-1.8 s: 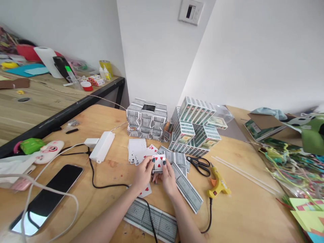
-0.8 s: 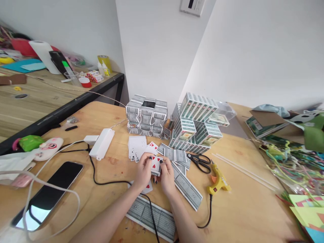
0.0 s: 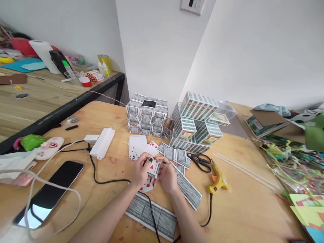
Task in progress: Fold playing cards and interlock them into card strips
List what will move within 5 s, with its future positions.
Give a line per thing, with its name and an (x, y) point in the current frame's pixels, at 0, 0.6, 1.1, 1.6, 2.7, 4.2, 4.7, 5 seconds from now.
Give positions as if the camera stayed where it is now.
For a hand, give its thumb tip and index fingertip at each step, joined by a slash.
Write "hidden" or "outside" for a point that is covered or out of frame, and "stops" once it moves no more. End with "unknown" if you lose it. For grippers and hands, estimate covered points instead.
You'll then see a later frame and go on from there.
red hearts playing card with patterned back: (154, 168) (154, 165) (154, 165) (155, 165) (155, 164) (160, 161) stops
left hand: (152, 161)/(152, 162) (154, 157)/(156, 157) (156, 158)/(155, 162) (156, 159)/(159, 162) (153, 156)/(156, 157) stops
right hand: (163, 162)/(157, 160) (159, 161)/(155, 163) (156, 163)/(151, 166) (158, 162)/(155, 170) (158, 162)/(154, 162) (164, 162)/(163, 159) stops

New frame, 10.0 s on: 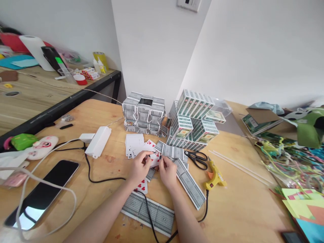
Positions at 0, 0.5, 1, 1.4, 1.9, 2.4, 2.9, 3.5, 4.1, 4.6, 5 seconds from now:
right hand: (161, 159)/(156, 160) (160, 159)/(158, 158) (161, 160)/(159, 158) (159, 161)/(158, 160) (160, 161)/(158, 160) (158, 161)/(158, 160) (158, 161)/(157, 161) (163, 159)/(160, 160) (162, 159)/(158, 155) (162, 158)/(161, 158) (162, 157)/(159, 154)

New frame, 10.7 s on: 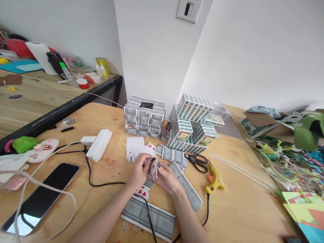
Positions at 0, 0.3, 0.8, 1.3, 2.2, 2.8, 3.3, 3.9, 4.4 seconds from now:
red hearts playing card with patterned back: (153, 169) (152, 169) (160, 160) (160, 162) (159, 164) stops
left hand: (150, 160)/(153, 159) (149, 159)/(151, 157) (151, 161)/(151, 157) (159, 171)/(155, 170) (156, 169)/(159, 155) (158, 170)/(160, 154) (157, 169)/(159, 155) (156, 172)/(158, 157) (159, 172)/(160, 156)
right hand: (158, 165)/(153, 165) (156, 169)/(155, 162) (164, 160)/(159, 156) (163, 161)/(162, 153) (161, 162)/(161, 153) (163, 161)/(164, 152) (160, 162)/(160, 154) (158, 164)/(158, 156) (159, 165)/(161, 156)

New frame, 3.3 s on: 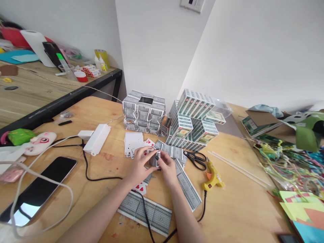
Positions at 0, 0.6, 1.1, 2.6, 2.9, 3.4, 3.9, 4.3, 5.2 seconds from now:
left hand: (155, 166)/(158, 151) (154, 168)/(156, 153) (157, 169)/(158, 152) (154, 165)/(156, 151) (154, 164)/(156, 150) (151, 162)/(155, 150) (150, 162)/(155, 150) (151, 163)/(155, 151) (151, 158)/(151, 147)
right hand: (158, 158)/(158, 151) (156, 161)/(157, 152) (157, 161)/(159, 153) (162, 163)/(162, 148) (162, 158)/(161, 149) (160, 158)/(157, 154) (159, 158)/(157, 158) (161, 157)/(158, 159) (158, 158)/(155, 158)

